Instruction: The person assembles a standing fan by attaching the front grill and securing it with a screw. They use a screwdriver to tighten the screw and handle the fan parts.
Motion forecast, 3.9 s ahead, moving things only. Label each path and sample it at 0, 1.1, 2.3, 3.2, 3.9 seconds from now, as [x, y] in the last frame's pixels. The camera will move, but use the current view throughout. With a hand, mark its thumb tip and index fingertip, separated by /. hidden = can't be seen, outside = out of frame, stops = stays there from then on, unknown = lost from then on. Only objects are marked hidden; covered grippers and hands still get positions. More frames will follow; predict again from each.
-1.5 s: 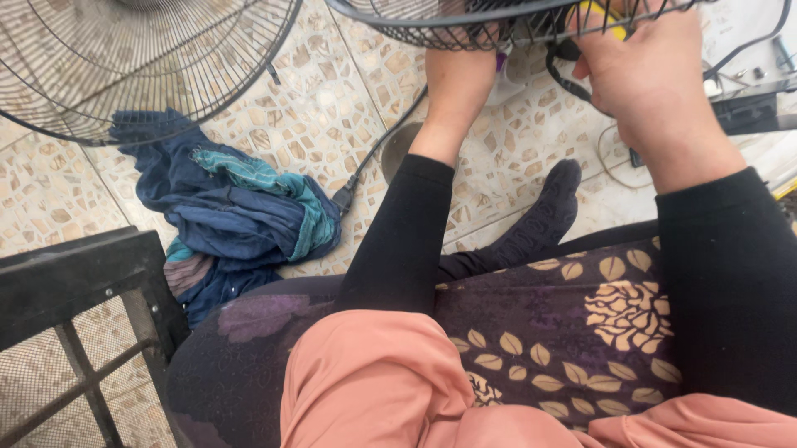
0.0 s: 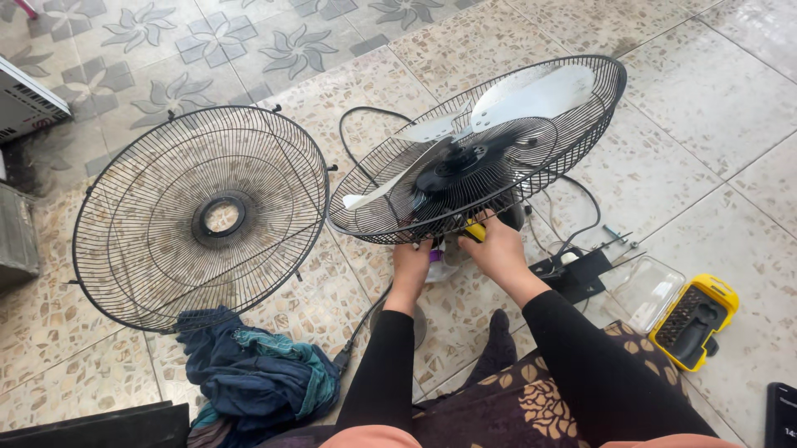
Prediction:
left hand: [429, 239]/[419, 225] [432, 240]/[417, 223] [427, 224]/[425, 216] stops
right hand: [462, 241]/[477, 221] [455, 245]/[464, 222] [473, 228]/[474, 233] [476, 223]/[479, 228] [475, 221]/[480, 221]

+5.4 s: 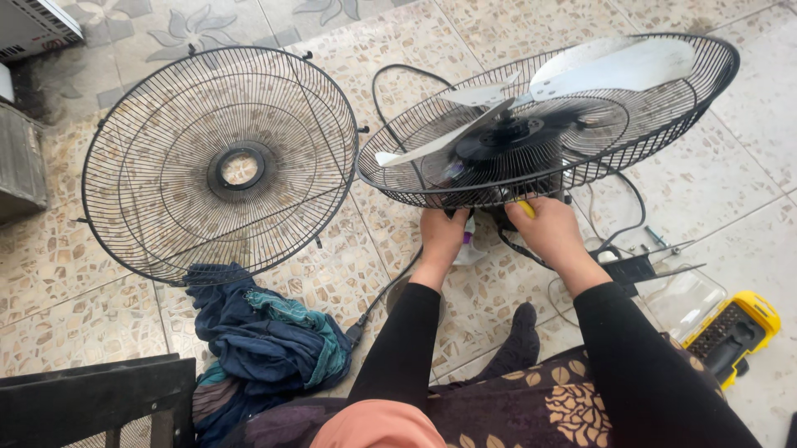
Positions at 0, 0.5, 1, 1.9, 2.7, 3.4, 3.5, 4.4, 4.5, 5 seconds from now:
yellow and black screwdriver: [526, 207] [524, 206] [523, 206] [510, 217] [511, 216] [511, 214] [522, 206] stops
right hand: [508, 204]/[517, 203] [508, 203]/[518, 204] [507, 203]/[517, 205] [513, 197]/[502, 214] [514, 196]/[503, 214] [510, 196]/[508, 218] [507, 200]/[516, 218] [508, 208]/[527, 195] [504, 208]/[523, 197] [502, 206]/[524, 204]

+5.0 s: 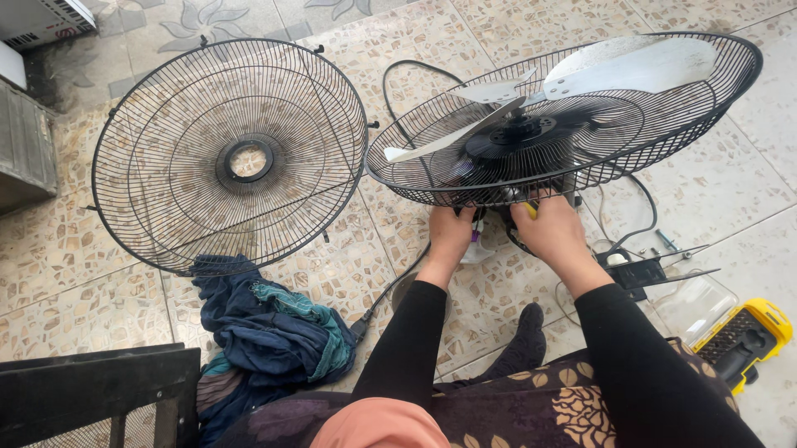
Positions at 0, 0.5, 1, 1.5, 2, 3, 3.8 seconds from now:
right hand: [514, 206]/[536, 205] [517, 214]/[527, 189] [513, 205]/[527, 205] [522, 203]/[526, 207] [523, 199]/[519, 217] [518, 217]/[534, 198] [517, 212]/[534, 201]

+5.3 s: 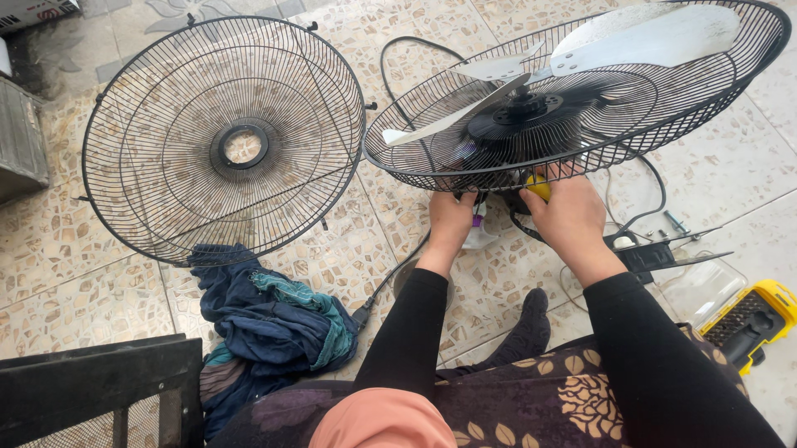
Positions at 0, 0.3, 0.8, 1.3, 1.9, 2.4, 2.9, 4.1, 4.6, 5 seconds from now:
right hand: [524, 194]/[540, 173] [522, 194]/[539, 174] [516, 192]/[538, 175] [515, 199]/[532, 188] [515, 200]/[537, 184] [526, 186]/[521, 198] [517, 199]/[536, 176] [515, 199]/[534, 181] [512, 202]/[536, 181] [525, 205]/[548, 185]

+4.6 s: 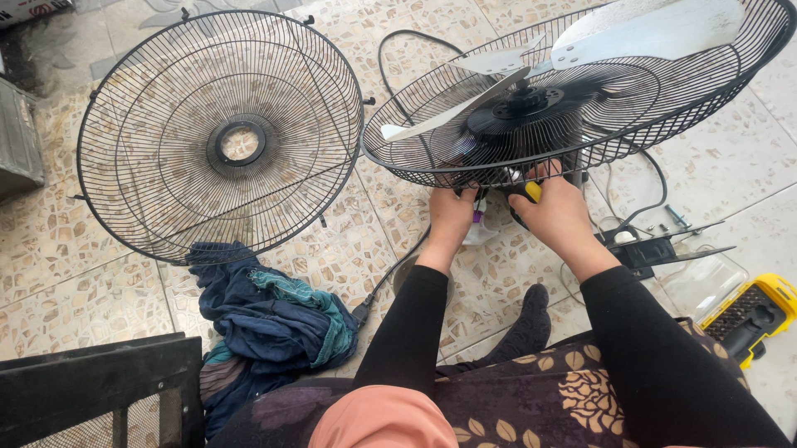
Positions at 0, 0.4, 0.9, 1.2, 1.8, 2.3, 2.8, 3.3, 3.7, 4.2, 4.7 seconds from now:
yellow and black screwdriver: [530, 190] [545, 188] [549, 193] [548, 191] [541, 197] [492, 273] outside outside outside [611, 444] outside
left hand: [474, 184]/[468, 174] [474, 185]/[467, 176] [475, 186]/[466, 171] [476, 189]/[468, 176] [487, 192]/[476, 188] [486, 251]/[491, 246] outside/[598, 441] outside outside [632, 425]/[634, 388] [599, 424]/[611, 392]
right hand: [513, 198]/[538, 176] [526, 201]/[549, 180] [531, 206]/[554, 188] [532, 205]/[553, 185] [526, 213]/[543, 194] [611, 290]/[608, 264] [676, 409]/[697, 367] [603, 428]/[596, 400] [553, 403]/[552, 373] [584, 370]/[579, 346] [667, 315]/[662, 299]

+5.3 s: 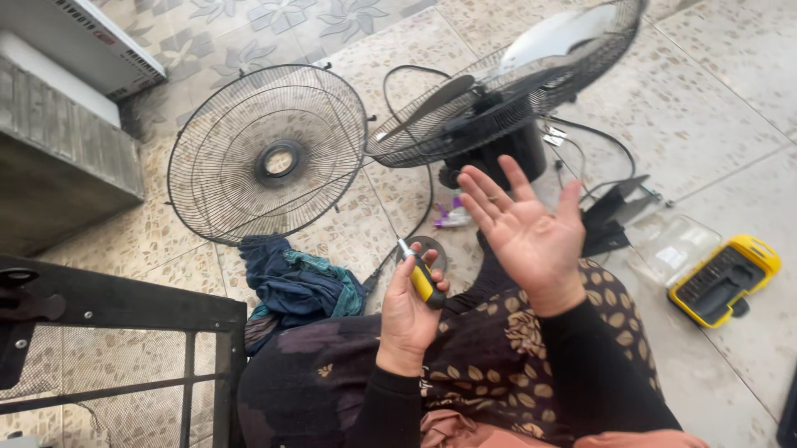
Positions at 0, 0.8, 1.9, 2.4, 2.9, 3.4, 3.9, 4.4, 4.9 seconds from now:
yellow and black screwdriver: [422, 279] [421, 268] [449, 279] [472, 288] [459, 286] [454, 283] stops
long silver bolt: [653, 194] [653, 194] [653, 194] [653, 194] [653, 194] [653, 194] [653, 194] [662, 231] [672, 268]
left hand: [409, 259]/[417, 246] [412, 250]/[414, 235] [445, 265]/[448, 248] [470, 274]/[475, 256] [463, 274]/[462, 255] [460, 274]/[457, 257] stops
right hand: [579, 173]/[500, 158] [567, 182]/[486, 167] [518, 203]/[502, 189] [692, 200]/[678, 207] [618, 209]/[618, 204] [623, 212]/[619, 201] [672, 203]/[665, 197] [626, 190]/[653, 196] [713, 232]/[701, 246]

